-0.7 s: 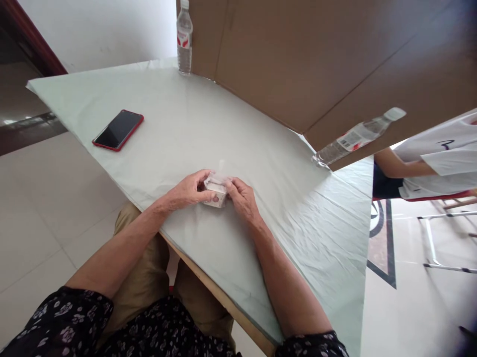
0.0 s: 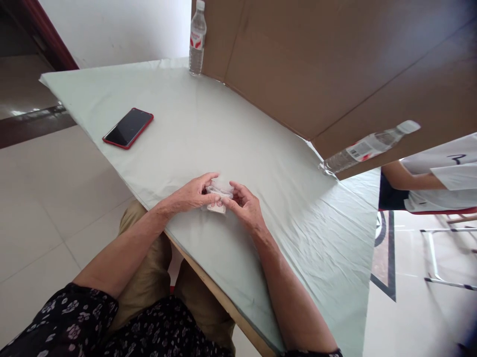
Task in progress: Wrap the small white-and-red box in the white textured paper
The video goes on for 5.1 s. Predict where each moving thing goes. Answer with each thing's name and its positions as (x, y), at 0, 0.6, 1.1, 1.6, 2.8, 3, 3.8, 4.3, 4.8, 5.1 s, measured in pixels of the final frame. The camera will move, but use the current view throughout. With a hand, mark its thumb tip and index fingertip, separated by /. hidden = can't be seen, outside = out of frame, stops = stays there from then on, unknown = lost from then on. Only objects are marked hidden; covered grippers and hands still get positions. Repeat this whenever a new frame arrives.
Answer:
small white-and-red box: (218, 201) (219, 201) (219, 201) (219, 199) (218, 201) (216, 200) (228, 191) (227, 192) stops
left hand: (220, 197)/(220, 174) (217, 197)/(218, 172) (217, 194)/(220, 173) (218, 192)/(221, 177) (217, 191)/(222, 177) (217, 189)/(222, 178) (215, 184)/(216, 168) (216, 199)/(221, 168) stops
right hand: (222, 198)/(226, 182) (230, 186)/(228, 179) (223, 177)/(224, 171) (231, 185)/(234, 169) (225, 184)/(227, 172) (223, 195)/(218, 185) (224, 201)/(235, 175) stops

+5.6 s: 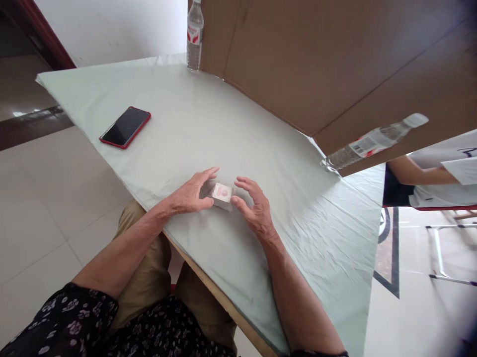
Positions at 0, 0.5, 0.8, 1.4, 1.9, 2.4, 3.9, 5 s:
small white-and-red box: (222, 195) (222, 195) (220, 190) (209, 204) (212, 202) (220, 200) (280, 202) (280, 202)
white textured wrapping paper: (221, 194) (220, 194) (219, 187) (220, 189) (220, 187) (223, 185) (217, 194) (216, 188)
left hand: (212, 202)/(218, 169) (212, 200)/(222, 171) (214, 197)/(224, 164) (219, 192)/(218, 182) (210, 177)/(218, 174) (217, 191)/(211, 179) (205, 194)/(209, 185) (209, 211)/(212, 178)
right hand: (230, 198)/(232, 184) (232, 185)/(228, 188) (233, 170)/(231, 173) (245, 141)/(242, 144) (222, 188)/(228, 196) (242, 179)/(243, 188) (228, 214)/(222, 209) (220, 217)/(227, 183)

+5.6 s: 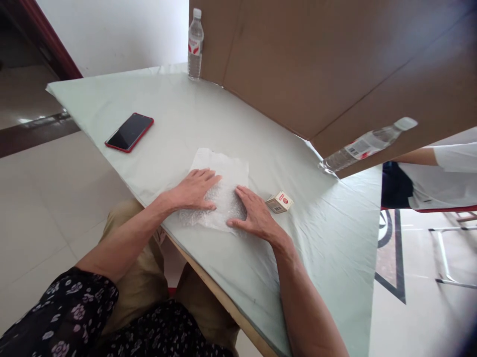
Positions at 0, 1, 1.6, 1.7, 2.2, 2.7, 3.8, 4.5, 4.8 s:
small white-and-red box: (279, 203) (279, 203) (278, 202) (278, 200) (217, 189) (218, 191) stops
white textured wrapping paper: (216, 189) (214, 191) (214, 191) (214, 191) (214, 191) (214, 191) (217, 179) stops
left hand: (214, 206)/(218, 179) (202, 212)/(208, 182) (198, 207)/(204, 176) (197, 208)/(204, 176) (196, 210)/(206, 177) (193, 209)/(203, 179) (205, 196)/(204, 198) (213, 184)/(211, 185) (210, 186)/(206, 188)
right hand: (225, 221)/(232, 188) (228, 225)/(231, 190) (273, 204)/(280, 192) (272, 203)/(277, 193) (217, 198)/(217, 179) (221, 200)/(219, 181) (235, 193)/(228, 178) (231, 189)/(236, 193) (228, 193)/(234, 197)

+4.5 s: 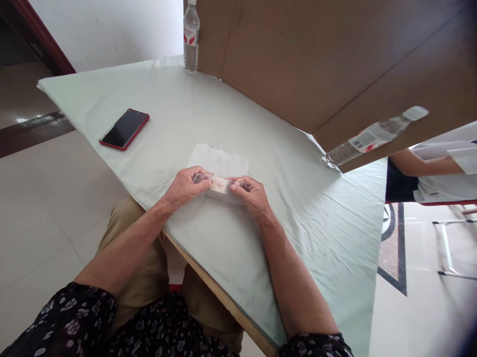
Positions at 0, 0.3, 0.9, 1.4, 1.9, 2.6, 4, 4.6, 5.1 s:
left hand: (211, 181)/(209, 182) (209, 184)/(204, 186) (204, 188)/(200, 191) (206, 186)/(202, 188) (206, 186)/(203, 189) (206, 185)/(202, 188) (192, 187)/(179, 175) (197, 188)/(188, 186) (204, 185)/(199, 182)
right hand: (230, 186)/(236, 190) (227, 190)/(233, 194) (225, 192)/(231, 197) (225, 194)/(232, 199) (224, 196)/(232, 200) (229, 191)/(228, 188) (209, 197)/(203, 190) stops

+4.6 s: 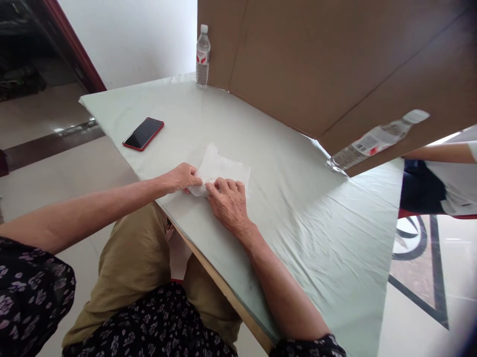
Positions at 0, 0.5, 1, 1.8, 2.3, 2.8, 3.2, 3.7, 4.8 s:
white textured wrapping paper: (221, 174) (225, 173) (228, 174) (230, 181) (228, 177) (224, 176) (221, 175) (221, 178) (224, 172)
left hand: (202, 184)/(195, 181) (209, 181)/(204, 178) (211, 180)/(207, 179) (216, 189)/(218, 189) (216, 189)/(217, 190) (215, 190)/(217, 191) (212, 193)/(219, 180) (216, 192)/(216, 186) (217, 191)/(226, 187)
right hand: (212, 192)/(207, 186) (212, 192)/(207, 187) (212, 196)/(209, 189) (240, 199)/(249, 191) (231, 193)/(243, 174) (222, 183)/(235, 167) (220, 197)/(221, 173) (233, 187)/(236, 169) (221, 164)/(221, 165)

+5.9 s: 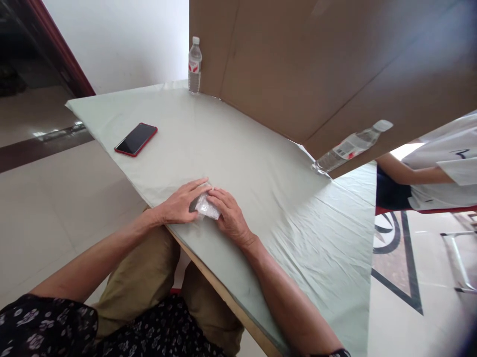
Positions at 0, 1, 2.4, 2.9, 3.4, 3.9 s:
small white-and-red box: (207, 207) (219, 192) (219, 193) (217, 192) stops
white textured wrapping paper: (207, 206) (221, 187) (219, 189) stops
left hand: (197, 208)/(212, 188) (221, 193)/(217, 172) (221, 194)/(221, 181) (220, 190)/(218, 184) (217, 182)/(216, 183) (213, 181)/(216, 182)
right hand: (215, 210)/(203, 198) (223, 184)/(219, 181) (220, 173)/(219, 177) (219, 177)/(218, 179) (219, 183)/(218, 184) (222, 193)/(220, 186)

